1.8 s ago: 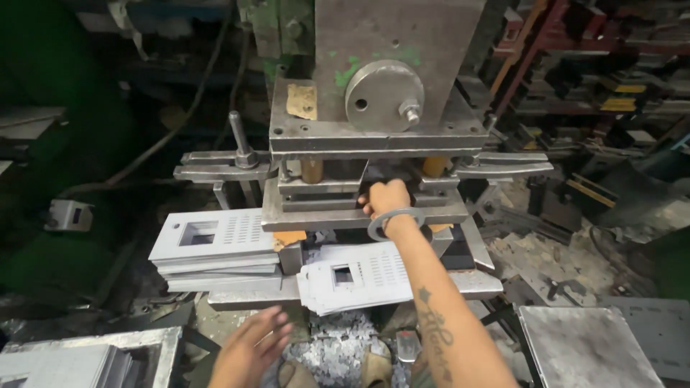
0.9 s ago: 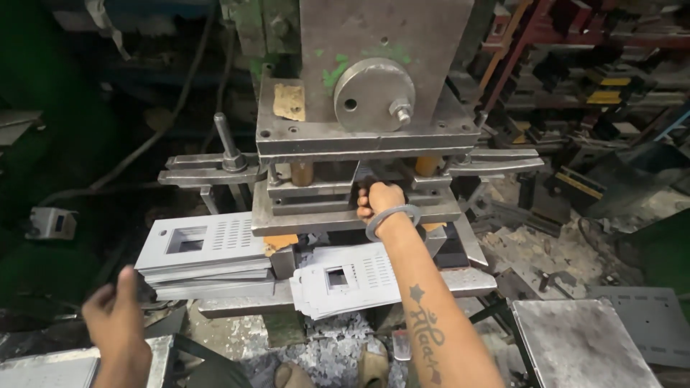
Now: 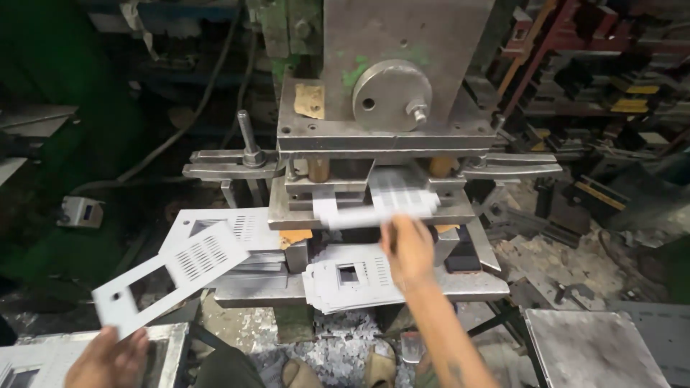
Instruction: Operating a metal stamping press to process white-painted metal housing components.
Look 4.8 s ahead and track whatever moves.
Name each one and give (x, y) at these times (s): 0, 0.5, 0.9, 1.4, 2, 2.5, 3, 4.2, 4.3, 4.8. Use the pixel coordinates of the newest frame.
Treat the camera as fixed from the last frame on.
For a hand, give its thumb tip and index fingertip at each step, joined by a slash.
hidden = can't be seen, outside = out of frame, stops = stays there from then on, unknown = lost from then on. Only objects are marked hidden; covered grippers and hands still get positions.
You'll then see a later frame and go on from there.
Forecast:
white slotted metal plate: (375, 203) (371, 244) (368, 278) (368, 278) (368, 278) (368, 278) hidden hidden hidden hidden
white slotted metal plate: (172, 278) (347, 242) (385, 183) (389, 184) (387, 184) (388, 187) (386, 237) (369, 276) stops
white slotted metal plate: (221, 226) (221, 226) (221, 226) (221, 226) (221, 226) (194, 248) (155, 277) (391, 182) stops
left hand: (109, 327)/(119, 329) (266, 262)/(279, 258) (286, 264)/(308, 260) (187, 355)/(205, 344) (149, 278)/(161, 290) (142, 278)/(145, 282) (94, 326)/(97, 326) (210, 349)/(223, 341) (206, 351)/(221, 342) (172, 252)/(157, 260)
right hand: (394, 219)/(392, 228) (386, 294)/(375, 301) (383, 193)/(373, 199) (396, 196)/(391, 192) (391, 196)/(384, 193) (392, 197)/(380, 192) (417, 263)/(408, 271) (390, 195)/(386, 188) (390, 196)/(386, 189) (387, 192)/(381, 192)

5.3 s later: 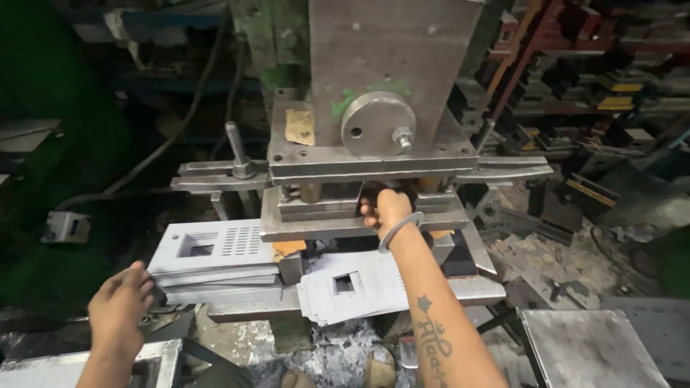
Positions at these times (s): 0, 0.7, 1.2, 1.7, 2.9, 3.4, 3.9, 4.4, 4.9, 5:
white slotted metal plate: (377, 191) (360, 285) stops
white slotted metal plate: (212, 244) (193, 263) (137, 281) (173, 277) (290, 249) (376, 185) (376, 187) (379, 192) (376, 194) (374, 196)
left hand: (138, 267)/(141, 268) (134, 298)/(149, 302) (50, 326)/(64, 331) (94, 319)/(113, 339) (205, 263)/(223, 269) (289, 290)/(306, 282) unknown
right hand: (381, 196)/(371, 191) (391, 309)/(380, 321) (382, 332)/(372, 343) (376, 340)/(365, 353) (360, 318)/(343, 314) (372, 196)/(363, 198) (375, 196)/(371, 192) (376, 203)/(372, 194) (378, 194)/(375, 194) (381, 206)/(379, 211)

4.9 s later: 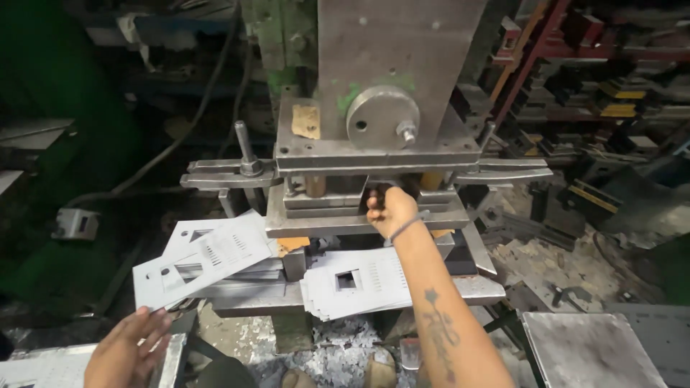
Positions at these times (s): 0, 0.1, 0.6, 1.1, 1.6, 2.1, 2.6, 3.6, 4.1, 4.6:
white slotted metal plate: (379, 190) (378, 191) (371, 272) (371, 272) (371, 272) (371, 272) hidden hidden hidden hidden
white slotted metal plate: (205, 261) (190, 269) (295, 246) (380, 182) (384, 186) (385, 192) (366, 277) stops
white slotted metal plate: hidden hidden (213, 256) (213, 256) (213, 256) (223, 254) (190, 272) (281, 253) (384, 181) (387, 183)
left hand: (136, 314)/(144, 314) (115, 319)/(124, 319) (210, 281)/(227, 283) (306, 288)/(322, 283) (166, 356)/(191, 350) (169, 314)/(171, 305) (132, 325)/(142, 323) (201, 291)/(216, 289) (312, 282)/(328, 273) unknown
right hand: (382, 192)/(379, 191) (384, 203)/(382, 208) (389, 297)/(379, 310) (385, 189)/(377, 192) (384, 197)/(382, 192) (387, 198)/(382, 191) (389, 218)/(385, 220) (397, 307)/(390, 322) (378, 194)/(370, 197) (384, 193)/(381, 192)

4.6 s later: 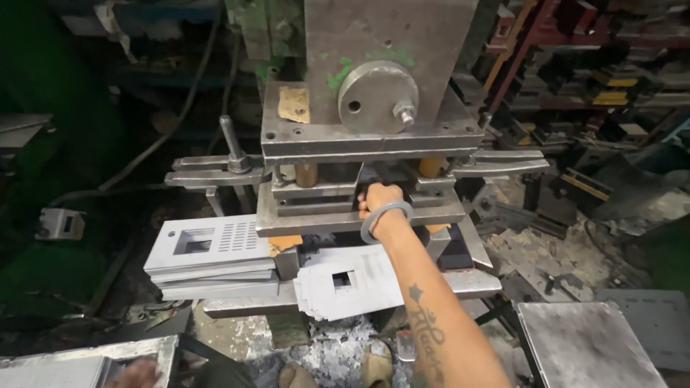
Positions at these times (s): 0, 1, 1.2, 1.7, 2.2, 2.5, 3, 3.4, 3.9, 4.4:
white slotted metal plate: (375, 181) (368, 187) (370, 183) (353, 281) stops
white slotted metal plate: (210, 240) (185, 260) (189, 262) (129, 238) (177, 262) (180, 264) (113, 248) (350, 225) (368, 184) (369, 185)
right hand: (372, 191)/(369, 191) (369, 188)/(363, 188) (371, 191)/(365, 190) (384, 313)/(374, 330) (375, 346)/(366, 358) (372, 352)/(363, 361) (367, 374)/(364, 360) (370, 270)/(353, 262) (370, 191)/(364, 194) (372, 197)/(369, 192)

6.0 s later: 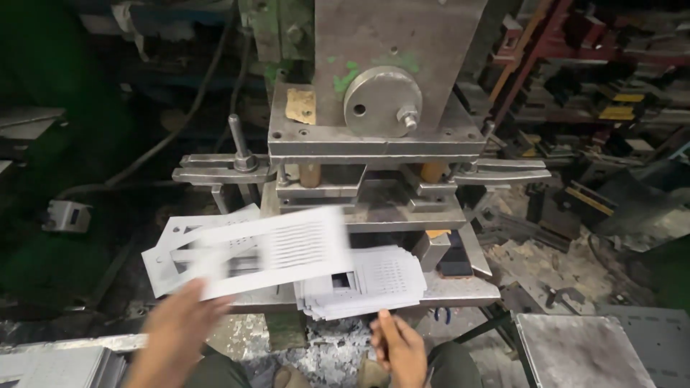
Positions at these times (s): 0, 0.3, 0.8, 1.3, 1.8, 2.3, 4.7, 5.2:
white slotted metal plate: (264, 254) (374, 199) (379, 189) (381, 192) (379, 188) (363, 278) stops
white slotted metal plate: (183, 259) (183, 259) (183, 259) (183, 259) (196, 264) (258, 259) (378, 181) (381, 182)
left hand: (194, 281)/(210, 282) (307, 239)/(329, 241) unknown
right hand: (386, 312)/(376, 326) (378, 221)/(366, 225) (389, 195)/(382, 194) (381, 202)/(375, 198) (385, 198)/(378, 198) (381, 309)/(372, 325) (378, 193)/(373, 192) (381, 194)/(375, 192)

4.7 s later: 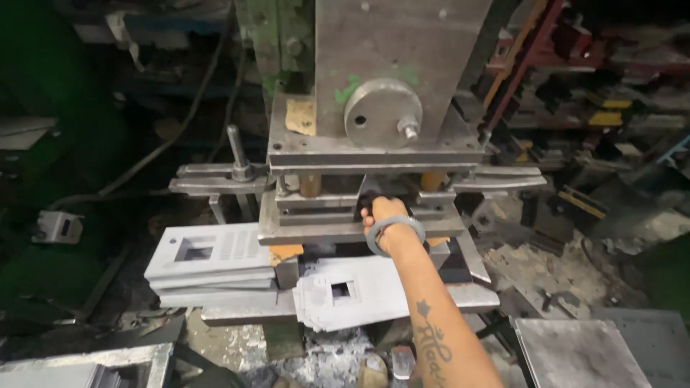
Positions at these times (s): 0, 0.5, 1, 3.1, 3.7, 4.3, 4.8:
stack of notched white metal plates: (358, 295) (358, 295) (358, 295) (388, 322) (371, 257) stops
right hand: (374, 203)/(369, 202) (377, 204)/(372, 202) (385, 214)/(382, 218) unknown

